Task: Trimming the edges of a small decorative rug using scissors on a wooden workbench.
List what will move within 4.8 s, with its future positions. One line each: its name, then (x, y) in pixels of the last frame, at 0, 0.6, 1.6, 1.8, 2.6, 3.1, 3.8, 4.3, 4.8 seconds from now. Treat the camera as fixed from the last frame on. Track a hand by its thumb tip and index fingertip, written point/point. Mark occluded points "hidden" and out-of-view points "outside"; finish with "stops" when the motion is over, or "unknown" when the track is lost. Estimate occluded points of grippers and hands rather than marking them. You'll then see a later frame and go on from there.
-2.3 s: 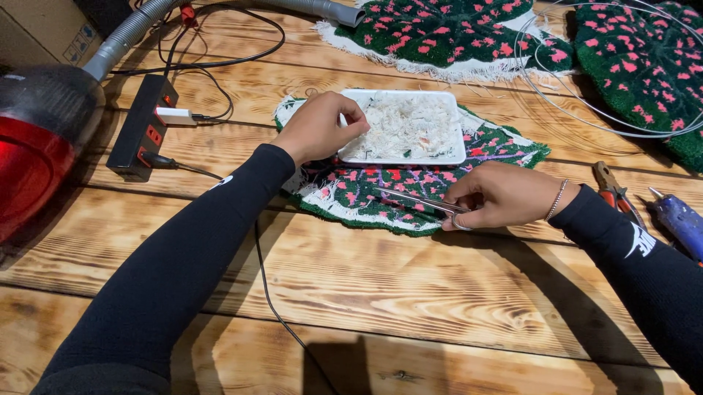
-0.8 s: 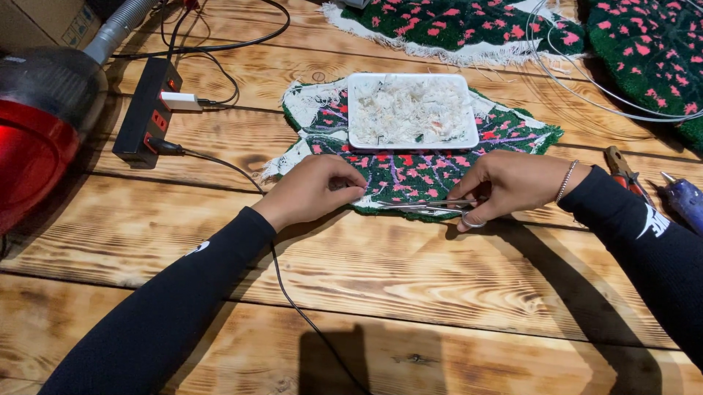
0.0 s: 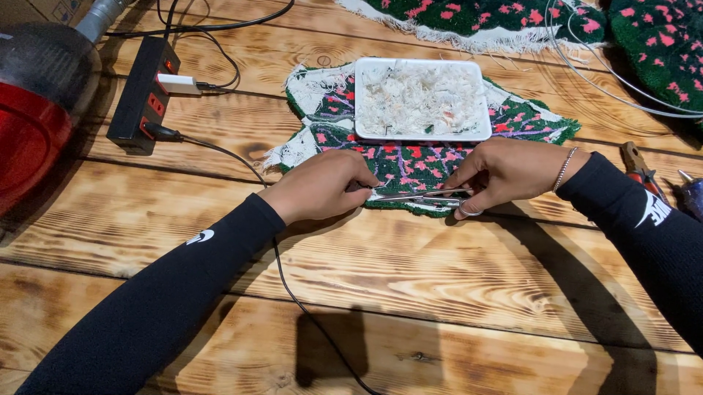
right hand: (457, 221)/(443, 195) (454, 217)/(441, 194) (449, 215)/(440, 197) (452, 225)/(446, 209) (448, 221)/(440, 206) (451, 219)/(442, 206) (448, 228)/(443, 219) (449, 221)/(440, 218) (446, 229)/(468, 225)

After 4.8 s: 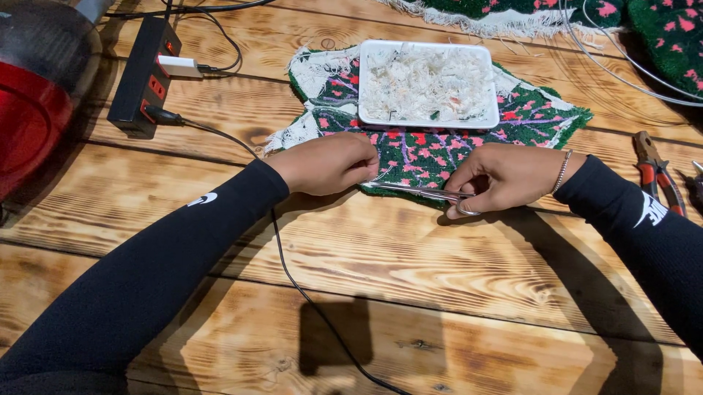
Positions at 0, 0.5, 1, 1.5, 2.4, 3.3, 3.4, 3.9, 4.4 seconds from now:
metal scissors: (425, 192) (423, 191) (431, 193) (439, 184) (421, 194) (422, 199) stops
left hand: (374, 175)/(364, 173) (374, 176)/(364, 174) (380, 137)/(370, 139) (378, 81)/(371, 82) (370, 181)/(375, 176) (377, 176)/(367, 173) (377, 176)/(367, 172) (375, 175)/(366, 172) (368, 175)/(368, 169)
right hand: (452, 218)/(474, 215) (452, 212)/(441, 208) (454, 223)/(456, 215) (463, 219)/(469, 208) (444, 229)/(456, 219) (444, 230)/(446, 225) (442, 230)/(448, 224) (444, 229)/(447, 221) (434, 236)/(460, 223)

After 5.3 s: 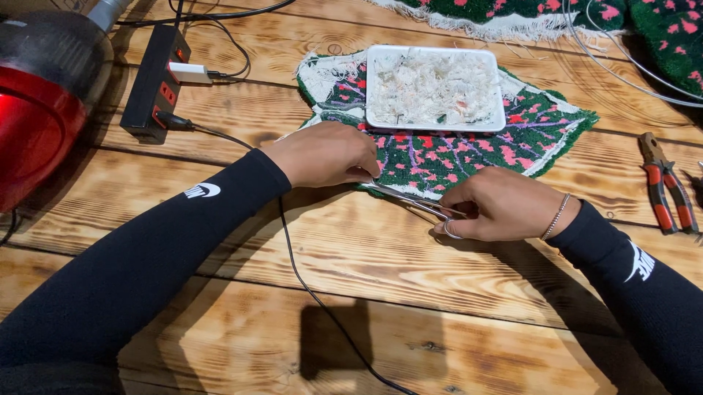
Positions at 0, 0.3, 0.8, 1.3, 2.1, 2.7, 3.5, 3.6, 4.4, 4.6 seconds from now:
metal scissors: (415, 202) (415, 202) (419, 203) (415, 202) (420, 201) (422, 201) (425, 195) (426, 191) (414, 139) (423, 118)
left hand: (368, 184)/(370, 178) (370, 182)/(366, 178) (374, 180)/(365, 174) (374, 178)/(367, 173) (378, 140)/(371, 138) (377, 91)/(375, 89) (376, 96)/(372, 94) (376, 94)/(369, 95) (357, 90)/(358, 84) (358, 99)/(358, 93)
right hand: (437, 235)/(453, 222) (436, 236)/(459, 225) (437, 238)/(461, 227) (434, 235)/(444, 221) (434, 236)/(459, 223) (435, 234)/(456, 224) (440, 230)/(463, 220) (444, 227)/(467, 219) (414, 163)/(437, 181) (424, 144)/(444, 168)

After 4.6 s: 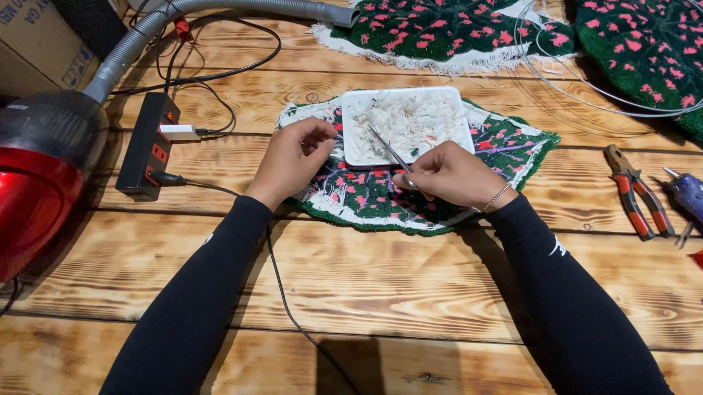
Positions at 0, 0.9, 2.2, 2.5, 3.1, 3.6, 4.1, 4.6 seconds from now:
metal scissors: (394, 156) (403, 163) (490, 84) (441, 178) (445, 223) (442, 219) stops
left hand: (333, 143)/(333, 137) (355, 213)/(349, 214) (320, 139)/(317, 143) (357, 182)/(350, 170) (386, 240)/(390, 214) (384, 226)/(391, 217) (380, 225)/(386, 215) (374, 222)/(385, 212)
right hand: (398, 179)/(419, 200) (411, 188)/(437, 206) (483, 116)/(463, 128) (456, 213)/(465, 208) (480, 247)/(467, 222) (477, 236)/(456, 209) (469, 231)/(453, 204) (468, 234)/(452, 204)

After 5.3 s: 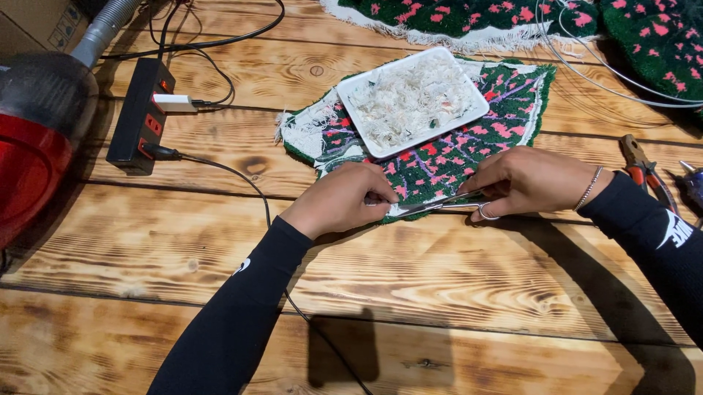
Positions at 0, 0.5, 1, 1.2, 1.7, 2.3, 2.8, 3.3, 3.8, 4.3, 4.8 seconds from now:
left hand: (387, 209)/(390, 201) (398, 203)/(390, 201) (399, 200)/(386, 205) (396, 201)/(384, 203) (400, 200)/(388, 202) (396, 202)/(385, 205) (392, 201)/(382, 206) stops
right hand: (473, 223)/(458, 192) (484, 220)/(470, 193) (481, 220)/(466, 193) (479, 220)/(465, 193) (480, 218)/(463, 191) (478, 221)/(462, 202) (478, 221)/(465, 207) (468, 234)/(466, 219) (471, 230)/(460, 212) (471, 233)/(470, 215) (469, 228)/(460, 215)

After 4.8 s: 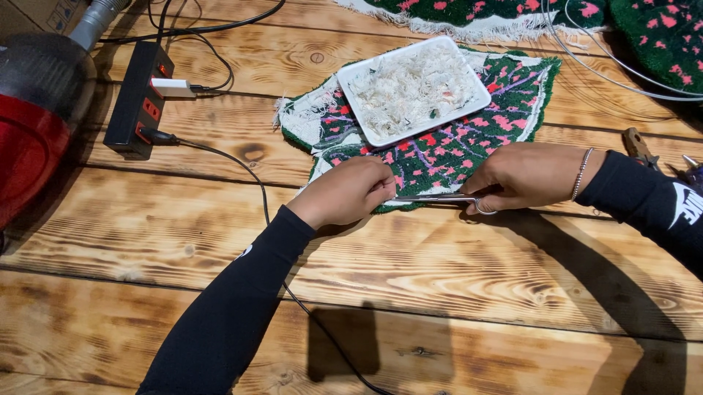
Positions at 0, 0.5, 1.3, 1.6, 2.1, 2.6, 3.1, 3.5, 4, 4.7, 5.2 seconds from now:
metal scissors: (439, 199) (439, 200) (442, 200) (450, 188) (457, 182) (456, 184) (430, 204) (420, 205) (421, 207) (428, 202) (425, 202)
left hand: (390, 192)/(385, 191) (392, 190)/(384, 190) (393, 182)/(384, 184) (385, 143)/(377, 148) (395, 89)/(391, 89) (389, 95)/(369, 98) (370, 196)/(379, 181) (368, 200)/(380, 187) (375, 200)/(370, 195) (375, 187)/(365, 185) (373, 188)/(367, 183)
right hand: (472, 219)/(463, 207) (466, 223)/(473, 209) (472, 226)/(478, 209) (477, 215)/(470, 192) (483, 211)/(477, 191) (482, 212)/(478, 194) (457, 236)/(472, 215) (449, 233)/(454, 213) (451, 236)/(451, 216) (456, 227)/(446, 223) (451, 229)/(449, 218)

